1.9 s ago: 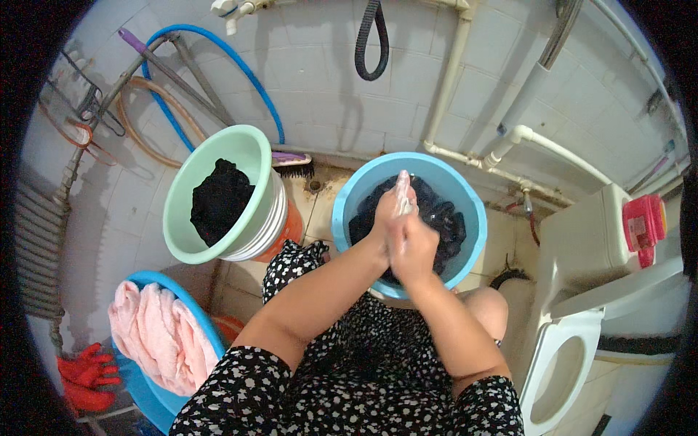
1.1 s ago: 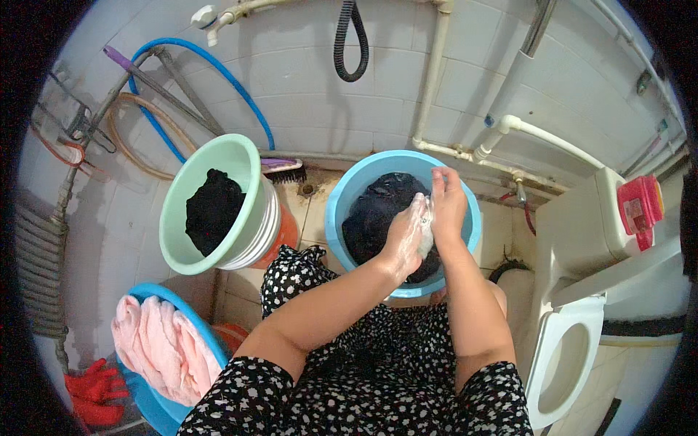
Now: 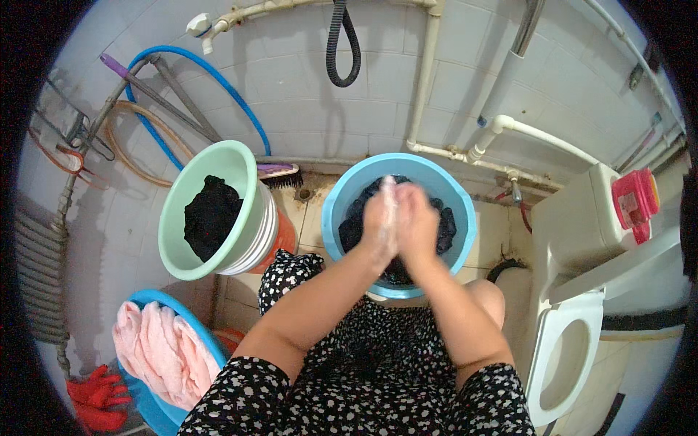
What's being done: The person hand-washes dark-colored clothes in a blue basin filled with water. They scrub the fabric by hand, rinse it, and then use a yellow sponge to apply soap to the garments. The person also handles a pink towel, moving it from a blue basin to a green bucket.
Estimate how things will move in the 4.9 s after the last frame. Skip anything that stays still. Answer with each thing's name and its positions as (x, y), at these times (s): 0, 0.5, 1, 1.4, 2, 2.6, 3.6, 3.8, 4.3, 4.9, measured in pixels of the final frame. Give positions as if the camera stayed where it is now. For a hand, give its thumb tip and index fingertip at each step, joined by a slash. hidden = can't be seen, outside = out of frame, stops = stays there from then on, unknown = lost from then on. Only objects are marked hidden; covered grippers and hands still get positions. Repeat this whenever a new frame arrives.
black and pale grey sock: (395, 213) (396, 214) (415, 222) (388, 200) (410, 217) (421, 225) (408, 206) (413, 207) (399, 199) (408, 208)
left hand: (388, 183)/(402, 195) (395, 189)/(406, 202) (405, 195)/(420, 204) (389, 185)/(399, 198) (401, 191)/(417, 198) (405, 187)/(416, 204) (389, 173)/(404, 189) (396, 173)/(407, 190) (407, 193)/(417, 205) (394, 177)/(410, 190)
right hand: (406, 191)/(405, 189) (403, 193)/(400, 191) (419, 187)/(417, 184) (392, 202)/(393, 197) (418, 187)/(414, 185) (421, 183)/(418, 181) (427, 180)/(422, 181) (436, 178)/(427, 185) (397, 195)/(404, 204) (424, 182)/(416, 187)

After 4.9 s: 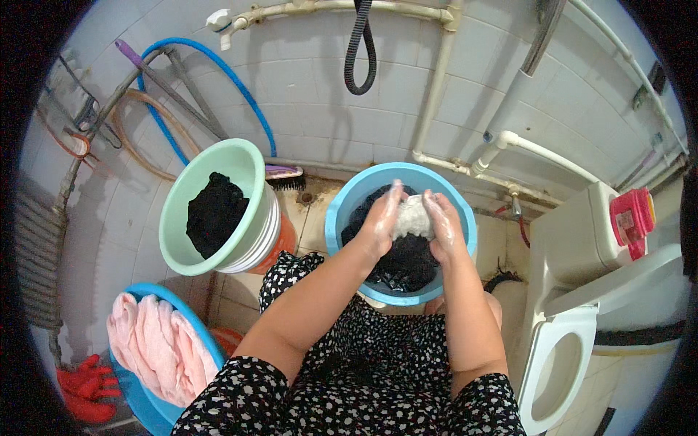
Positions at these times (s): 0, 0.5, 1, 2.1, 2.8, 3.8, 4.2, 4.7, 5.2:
black and pale grey sock: (411, 217) (418, 233) (396, 221) (413, 219) (427, 234) (422, 238) (404, 218) (435, 219) (404, 210)
left hand: (400, 186)/(414, 200) (410, 201)/(423, 209) (397, 199)/(412, 202) (395, 181)/(407, 199) (415, 195)/(430, 215) (413, 206)/(430, 210) (401, 188)/(414, 199) (417, 190)/(434, 206) (403, 183)/(420, 189)
right hand: (428, 192)/(420, 196) (412, 195)/(415, 211) (403, 205)/(401, 198) (431, 196)/(426, 195) (440, 186)/(436, 189) (425, 192)/(426, 189) (413, 199)/(410, 198) (470, 188)/(452, 188) (410, 206)/(413, 203)

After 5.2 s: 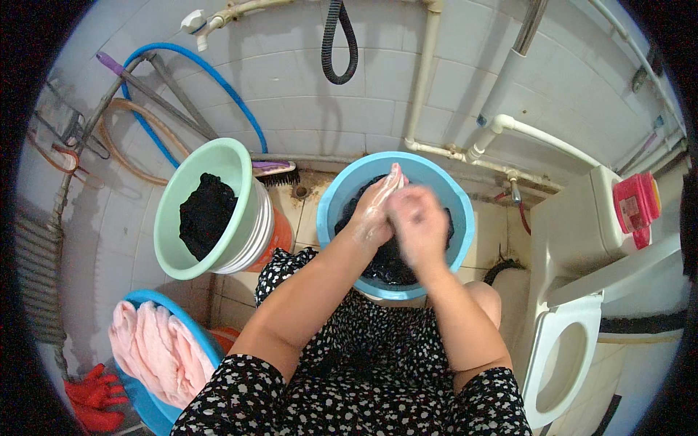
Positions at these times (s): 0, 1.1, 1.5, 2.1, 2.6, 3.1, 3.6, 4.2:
black and pale grey sock: (397, 202) (395, 205) (412, 204) (397, 218) (418, 216) (413, 225) (391, 209) (391, 217)
left hand: (395, 173)/(413, 179) (396, 198)/(413, 198) (398, 178)/(414, 183) (399, 198)/(416, 196) (409, 185)/(431, 195) (407, 196)/(423, 196) (384, 193)/(400, 195) (399, 190)/(419, 197)
right hand: (401, 197)/(405, 194) (382, 199)/(382, 193) (432, 171)/(426, 170) (404, 187)/(406, 181) (432, 173)/(435, 172) (413, 181)/(417, 176) (385, 200)/(387, 191) (398, 198)/(398, 188)

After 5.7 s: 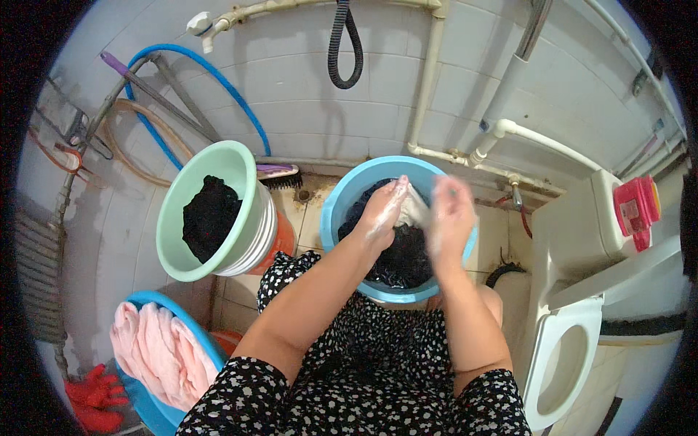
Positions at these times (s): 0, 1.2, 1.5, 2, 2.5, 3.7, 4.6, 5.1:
black and pale grey sock: (413, 208) (403, 203) (404, 204) (383, 209) (425, 228) (430, 220) (410, 205) (396, 221)
left hand: (406, 179)/(418, 190) (383, 165)/(421, 179) (393, 170)/(406, 182) (392, 193)/(405, 204) (413, 194)/(432, 197) (421, 197)/(426, 217) (391, 167)/(406, 186) (403, 190)/(418, 199)
right hand: (430, 190)/(430, 183) (437, 178)/(413, 182) (414, 190)/(410, 191) (387, 211)/(385, 209) (426, 182)/(422, 187) (432, 184)/(422, 208) (442, 185)/(422, 187) (397, 197)/(404, 208)

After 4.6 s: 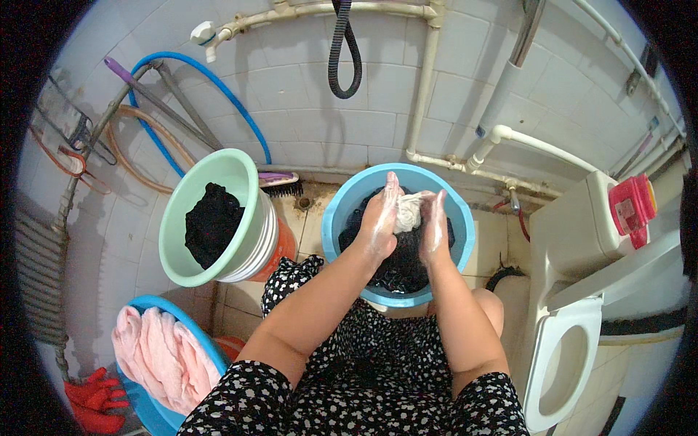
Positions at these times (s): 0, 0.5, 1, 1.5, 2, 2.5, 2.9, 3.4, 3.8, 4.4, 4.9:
black and pale grey sock: (408, 211) (395, 227) (428, 220) (388, 182) (398, 181) (437, 192) (407, 192) (398, 210) (394, 218) (409, 205) (394, 220)
left hand: (390, 175)/(404, 194) (401, 197)/(416, 206) (410, 188)/(434, 205) (380, 168)/(389, 163) (390, 173)/(389, 166) (420, 224)/(413, 187) (392, 186)/(405, 176) (394, 181)/(412, 195) (395, 205)/(409, 203) (396, 179)/(412, 188) (395, 199)/(413, 198)
right hand: (439, 192)/(420, 194) (396, 204)/(403, 214) (448, 178)/(442, 201) (419, 199)/(425, 192) (403, 209)/(410, 195) (462, 188)/(450, 162) (435, 189)/(422, 184) (374, 225)/(378, 217) (379, 215)/(380, 216) (428, 189)/(422, 189) (397, 194)/(403, 198)

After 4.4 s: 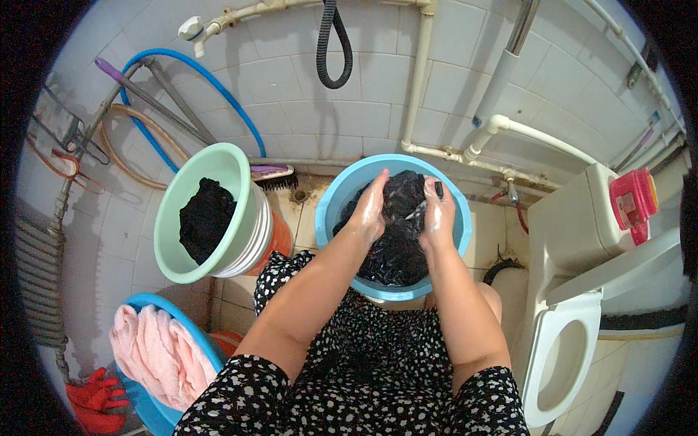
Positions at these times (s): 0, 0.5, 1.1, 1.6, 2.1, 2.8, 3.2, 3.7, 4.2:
black and pale grey sock: (405, 197) (390, 212) (397, 202) (399, 215) (397, 211) (392, 210) (397, 210) (418, 205) (417, 175)
left hand: (391, 170)/(408, 179) (391, 190)/(408, 190) (378, 164)/(387, 177) (396, 179)/(412, 183) (386, 172)/(393, 177) (392, 177)/(405, 179) (401, 183)/(412, 191) (413, 176)/(410, 182) (384, 173)/(381, 169)
right hand: (424, 181)/(418, 180) (392, 186)/(399, 190) (419, 182)/(407, 179) (394, 203)/(401, 205) (404, 187)/(402, 180) (370, 220)/(369, 195) (388, 197)/(393, 195) (444, 167)/(426, 179) (459, 166)/(452, 160)

